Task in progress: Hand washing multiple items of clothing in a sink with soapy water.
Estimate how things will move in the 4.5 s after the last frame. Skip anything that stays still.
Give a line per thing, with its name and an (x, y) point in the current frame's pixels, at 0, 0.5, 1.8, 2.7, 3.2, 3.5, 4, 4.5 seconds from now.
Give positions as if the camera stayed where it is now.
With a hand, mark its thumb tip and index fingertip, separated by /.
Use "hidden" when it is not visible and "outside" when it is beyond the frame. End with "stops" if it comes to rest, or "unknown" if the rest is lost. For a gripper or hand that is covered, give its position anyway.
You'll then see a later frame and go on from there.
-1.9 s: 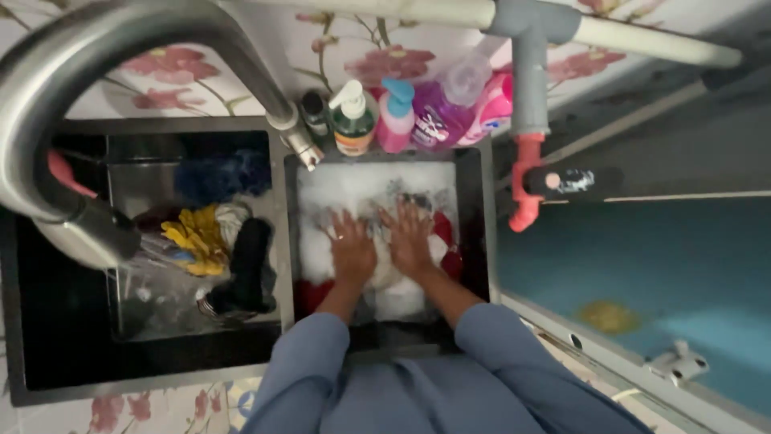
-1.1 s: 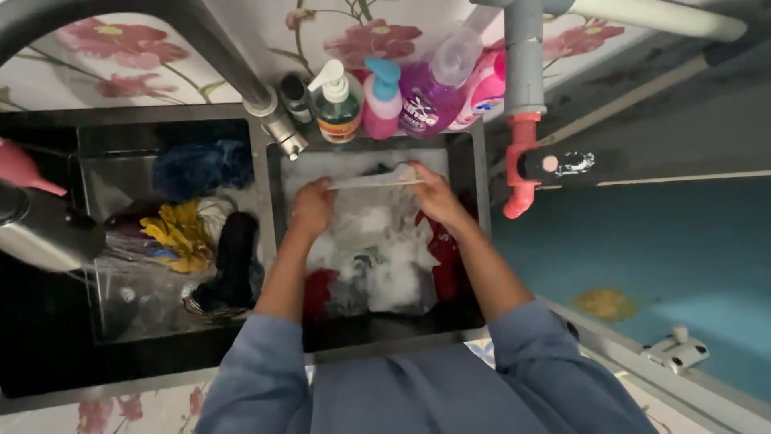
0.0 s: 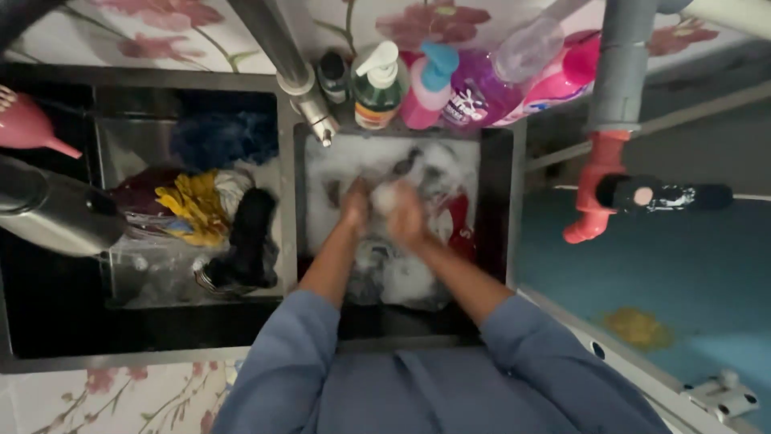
cream patterned garment: (382, 203) (377, 214) (376, 218) (380, 255) (376, 231) (394, 230) (397, 238) (406, 210)
left hand: (372, 193)/(378, 187) (383, 208)/(395, 205) (374, 220)/(388, 221) (373, 206)/(395, 211) (369, 214)/(384, 214) (379, 212)/(397, 213) (379, 208)/(393, 210) (346, 198)/(355, 193)
right hand: (385, 210)/(384, 200) (356, 254)/(360, 251) (376, 245)/(375, 232) (384, 246)/(386, 223) (381, 237)/(380, 229) (404, 215)/(405, 205) (391, 219)/(397, 222) (466, 206)/(481, 206)

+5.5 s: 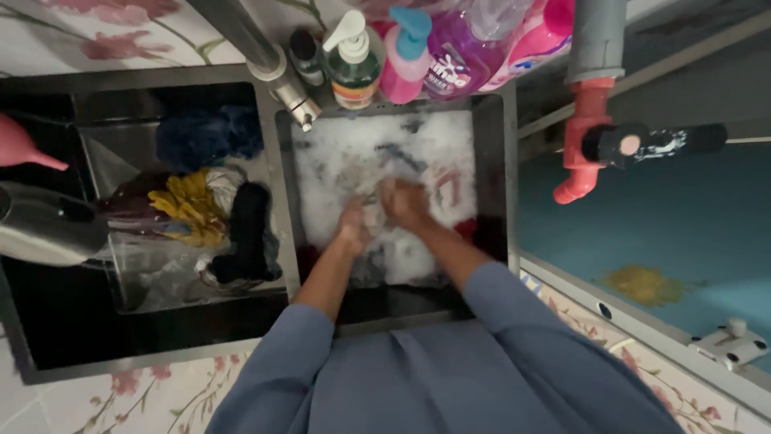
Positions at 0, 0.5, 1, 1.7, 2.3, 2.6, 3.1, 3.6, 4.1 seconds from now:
cream patterned garment: (375, 207) (370, 219) (387, 220) (393, 191) (387, 201) (366, 205) (378, 194) (377, 189) (409, 182)
left hand: (357, 194)/(376, 190) (353, 199)/(380, 198) (373, 188)/(389, 191) (354, 177)/(369, 166) (363, 174)/(382, 177) (368, 179)/(385, 178) (369, 170)/(382, 177) (374, 176)/(380, 175) (388, 175)/(384, 166)
right hand: (381, 184)/(382, 189) (374, 197)/(374, 198) (400, 185)/(400, 177) (425, 158)/(437, 143) (395, 172)/(402, 164) (361, 215)/(368, 192) (377, 200)/(380, 181) (379, 186)/(382, 171) (386, 175)/(380, 162)

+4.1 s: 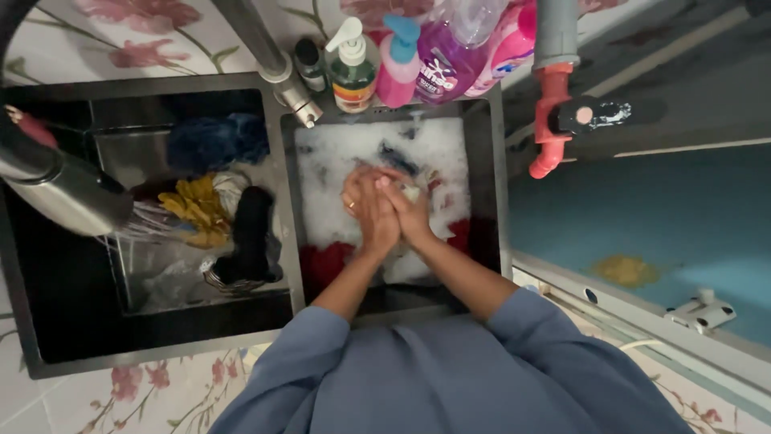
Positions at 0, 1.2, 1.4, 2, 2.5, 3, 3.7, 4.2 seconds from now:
cream patterned garment: (404, 193) (397, 240) (400, 245) (402, 248) (405, 242) (353, 225) (235, 198) (235, 198)
navy blue garment: (398, 158) (398, 158) (398, 158) (398, 158) (398, 158) (398, 158) (398, 186) (390, 186)
left hand: (383, 187)/(380, 179) (402, 219)/(409, 209) (399, 228)/(408, 216) (416, 214)/(430, 203) (422, 223)/(422, 211) (355, 234)/(324, 197) (281, 217)/(283, 209) (376, 189)/(397, 202)
right hand: (381, 186)/(376, 174) (415, 237)/(388, 227) (395, 260)/(383, 232) (420, 245)/(383, 232) (386, 255)/(382, 228) (378, 273)/(384, 191) (371, 213)/(374, 196) (375, 221)/(376, 226)

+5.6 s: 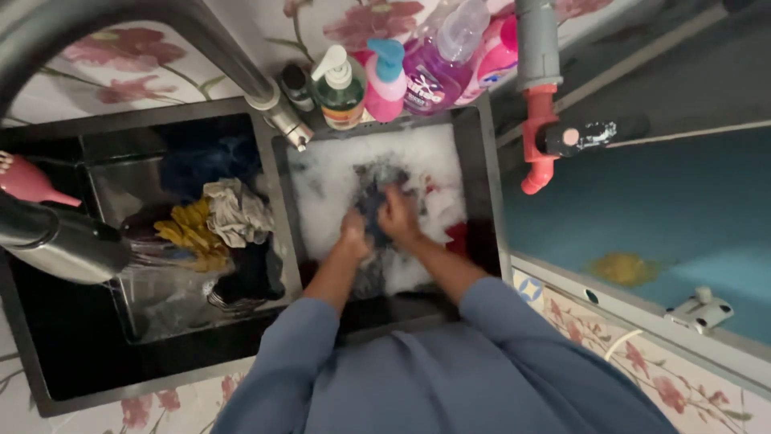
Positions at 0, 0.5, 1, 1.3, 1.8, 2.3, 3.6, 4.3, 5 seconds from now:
navy blue garment: (377, 207) (370, 203) (376, 199) (382, 227) (377, 193) (373, 205) (369, 214) (356, 193) (351, 238)
left hand: (361, 198)/(377, 196) (360, 195)/(376, 197) (363, 196)/(358, 196) (370, 219)/(381, 207) (341, 199)/(349, 183) (359, 200)/(369, 201) (363, 200)/(377, 199) (368, 192)/(339, 188) (332, 217)/(337, 212)
right hand: (384, 202)/(381, 190) (357, 222)/(356, 206) (369, 243)/(355, 218) (384, 194)/(366, 191) (422, 151)/(423, 146) (374, 192)/(378, 176) (369, 201)/(368, 188) (372, 208)/(372, 190) (385, 235)/(374, 228)

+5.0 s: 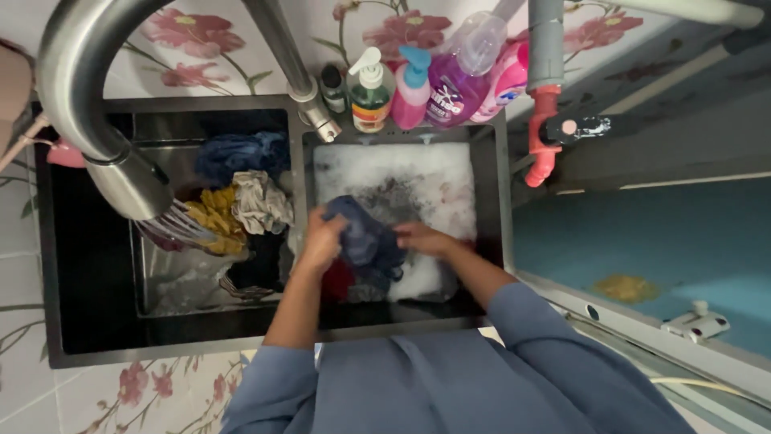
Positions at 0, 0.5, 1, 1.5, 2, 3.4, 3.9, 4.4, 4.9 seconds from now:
navy blue garment: (365, 241) (358, 226) (364, 249) (377, 246) (365, 242) (383, 216) (364, 214) (378, 226) (381, 214)
left hand: (350, 219)/(355, 214) (346, 236)/(339, 227) (333, 223)/(340, 224) (363, 216)/(377, 216) (368, 224)/(380, 222) (380, 209)/(381, 204) (338, 207)/(346, 195) (366, 216)/(379, 217) (367, 212)/(371, 212)
right hand: (396, 245)/(385, 238) (373, 209)/(371, 191) (352, 212)/(359, 188) (368, 230)/(365, 206) (363, 247)/(353, 226) (400, 199)/(401, 189) (407, 205)/(409, 206) (392, 204)/(398, 206) (408, 211)/(411, 203)

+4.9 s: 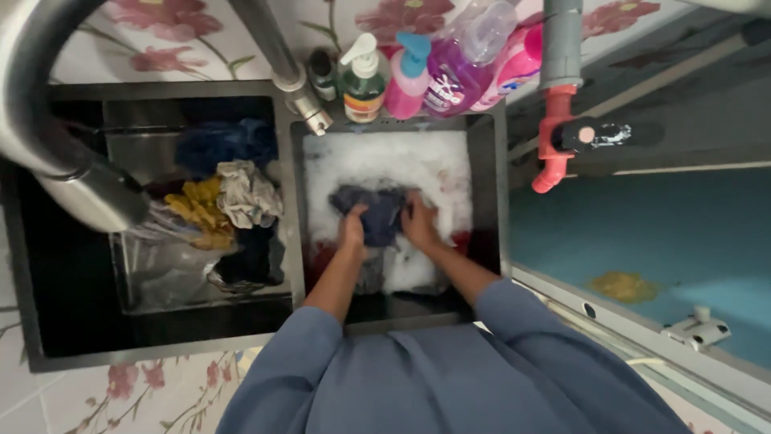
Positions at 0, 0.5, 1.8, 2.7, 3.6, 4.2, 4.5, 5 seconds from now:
navy blue garment: (376, 212) (400, 222) (407, 261) (123, 182) stops
small dark brown sock: hidden hidden hidden hidden (348, 232) (359, 232) (323, 194) (338, 192)
left hand: (361, 209)/(365, 209) (389, 223)/(392, 216) (417, 246)/(409, 241) (213, 225)/(221, 215) (355, 217)/(364, 227) (351, 209)/(366, 218) (311, 203)/(318, 192) (398, 236)/(400, 234)
right hand: (403, 209)/(406, 200) (378, 212)/(396, 189) (389, 207)/(386, 204) (388, 205)/(387, 195) (354, 236)/(349, 226) (365, 213)/(370, 209) (422, 192)/(437, 170) (408, 229)/(407, 205)

